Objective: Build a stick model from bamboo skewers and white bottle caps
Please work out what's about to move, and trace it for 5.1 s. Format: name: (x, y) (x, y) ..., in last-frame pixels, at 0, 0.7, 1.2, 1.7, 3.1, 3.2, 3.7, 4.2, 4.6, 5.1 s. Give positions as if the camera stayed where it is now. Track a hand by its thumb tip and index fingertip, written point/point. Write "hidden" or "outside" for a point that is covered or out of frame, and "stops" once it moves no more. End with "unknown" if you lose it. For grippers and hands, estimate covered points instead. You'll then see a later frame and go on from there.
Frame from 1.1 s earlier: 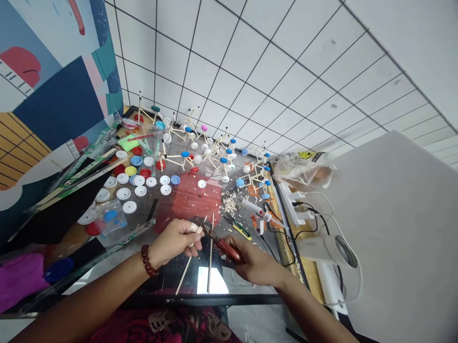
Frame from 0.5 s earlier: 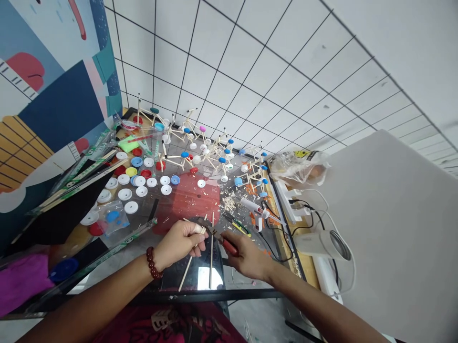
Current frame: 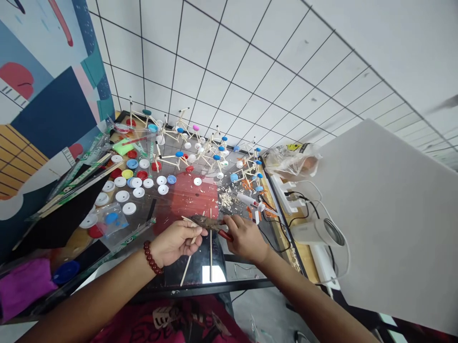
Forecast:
red-handled pliers: (216, 228) (224, 224) (231, 229) stops
left hand: (206, 228)/(206, 233) (203, 219)/(201, 220) (209, 226)/(205, 231) (209, 230)/(203, 235) (184, 214)/(185, 215) (183, 213)/(183, 214) (187, 209)/(183, 210) stops
right hand: (226, 230)/(224, 224) (219, 235)/(227, 225) (205, 245)/(214, 219) (193, 246)/(196, 219) (225, 236)/(223, 233) (218, 240)/(215, 239) (194, 221)/(194, 224) (190, 216)/(187, 219) (186, 223)/(185, 212) (186, 223)/(182, 213)

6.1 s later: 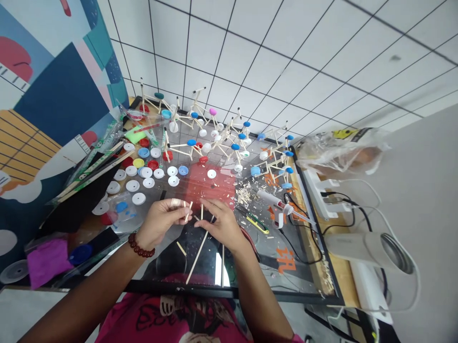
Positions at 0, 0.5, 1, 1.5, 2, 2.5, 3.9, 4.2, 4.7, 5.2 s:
yellow and black utility knife: (255, 222) (255, 222) (255, 222) (255, 222) (255, 222) (255, 222) (255, 222) (255, 222) (251, 218) (226, 232)
long bamboo skewer: (200, 249) (200, 249) (202, 244) (214, 242) stops
short bamboo stick piece: (181, 248) (181, 248) (181, 248) (184, 235) (200, 226) (202, 225) (195, 215) (196, 214) (200, 221) (201, 223)
left hand: (193, 210)/(191, 208) (189, 214)/(189, 196) (180, 206)/(180, 190) (193, 221)/(192, 206) (204, 228)/(203, 223) (200, 224)/(204, 225) (198, 219)/(199, 212) (199, 220)/(199, 213) (202, 223)/(204, 225) (201, 225)/(206, 228)
right hand: (194, 225)/(197, 200) (202, 229)/(202, 226) (194, 256)/(189, 250) (220, 247)/(214, 242) (206, 223)/(203, 222) (207, 220)/(204, 223) (243, 250)/(244, 258) (241, 248)/(244, 252) (258, 224)/(254, 220) (225, 239)/(222, 221)

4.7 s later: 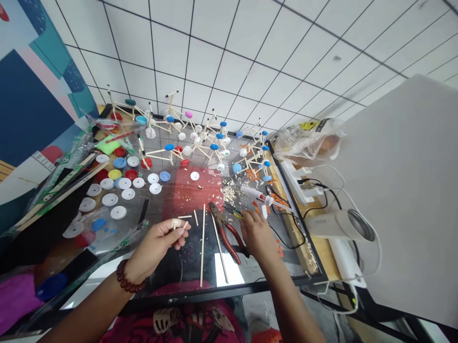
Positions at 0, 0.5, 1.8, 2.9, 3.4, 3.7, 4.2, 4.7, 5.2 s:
yellow and black utility knife: (238, 214) (213, 232) (197, 245) (196, 242) (198, 243) (213, 229) (246, 232) (252, 240) (252, 240)
short bamboo stick piece: (185, 226) (187, 229) (188, 237) (185, 234) (189, 240) (187, 238) (182, 234) (181, 236) (183, 246)
left hand: (187, 228)/(190, 229) (187, 230)/(193, 232) (186, 240)/(190, 254) (187, 238)/(191, 250) (191, 241)/(194, 254) (191, 234)/(195, 242) (186, 228)/(194, 226) (188, 232)/(193, 232) (191, 248)/(196, 243)
right hand: (245, 220)/(241, 216) (213, 240)/(209, 223) (193, 251)/(198, 256) (194, 246)/(201, 257) (196, 246)/(205, 258) (207, 234)/(209, 239) (247, 239)/(251, 236) (181, 249)/(179, 219) (181, 255)/(177, 229)

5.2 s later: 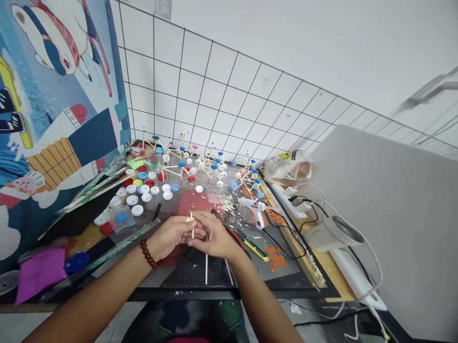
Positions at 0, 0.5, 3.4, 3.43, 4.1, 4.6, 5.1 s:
left hand: (200, 224)/(203, 228) (203, 228)/(202, 234) (203, 232)/(207, 234) (203, 232)/(207, 234) (196, 233)/(193, 238) (192, 230)/(188, 231) (173, 207)/(178, 206)

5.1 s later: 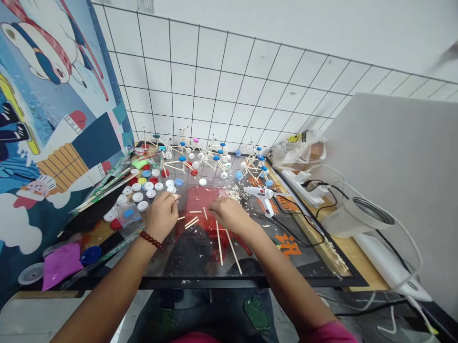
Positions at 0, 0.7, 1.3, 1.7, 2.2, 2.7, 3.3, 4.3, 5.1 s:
white hot glue gun: (260, 194) (260, 194) (260, 194) (260, 194) (260, 194) (258, 193) (238, 180) (215, 199) (234, 186)
white bottle cap: (172, 190) (172, 190) (172, 190) (186, 194) hidden hidden (186, 195) (192, 197) (191, 192)
left hand: (175, 200)/(181, 199) (139, 187)/(139, 185) (161, 189)/(158, 191) (190, 196)/(193, 194) (201, 204)/(203, 206) (163, 171)/(190, 171) (185, 194)/(188, 181) (191, 195)/(194, 179) (199, 188)/(199, 179)
right hand: (212, 212)/(210, 216) (206, 216)/(203, 217) (208, 219)/(205, 220) (216, 207)/(210, 206) (235, 206)/(233, 211) (255, 194)/(259, 195) (235, 186)/(236, 188) (217, 206)/(214, 199) (231, 192)/(229, 191)

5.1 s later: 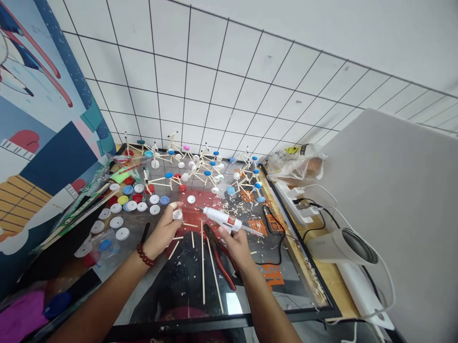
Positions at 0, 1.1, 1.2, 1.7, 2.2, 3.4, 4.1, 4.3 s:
white hot glue gun: (223, 219) (204, 232) (203, 232) (216, 228) (224, 220) (210, 229) (237, 220) (242, 219)
left hand: (185, 218)/(186, 205) (180, 222)/(183, 200) (180, 223)/(184, 200) (179, 219)/(177, 198) (172, 214)/(172, 199) (182, 217)/(184, 210) (176, 218)/(176, 209) (176, 220)/(176, 210)
right hand: (219, 227)/(217, 220) (204, 240)/(202, 230) (204, 240)/(202, 230) (213, 235)/(212, 226) (220, 227)/(219, 220) (209, 237)/(207, 228) (238, 226)/(237, 217) (242, 224)/(243, 217)

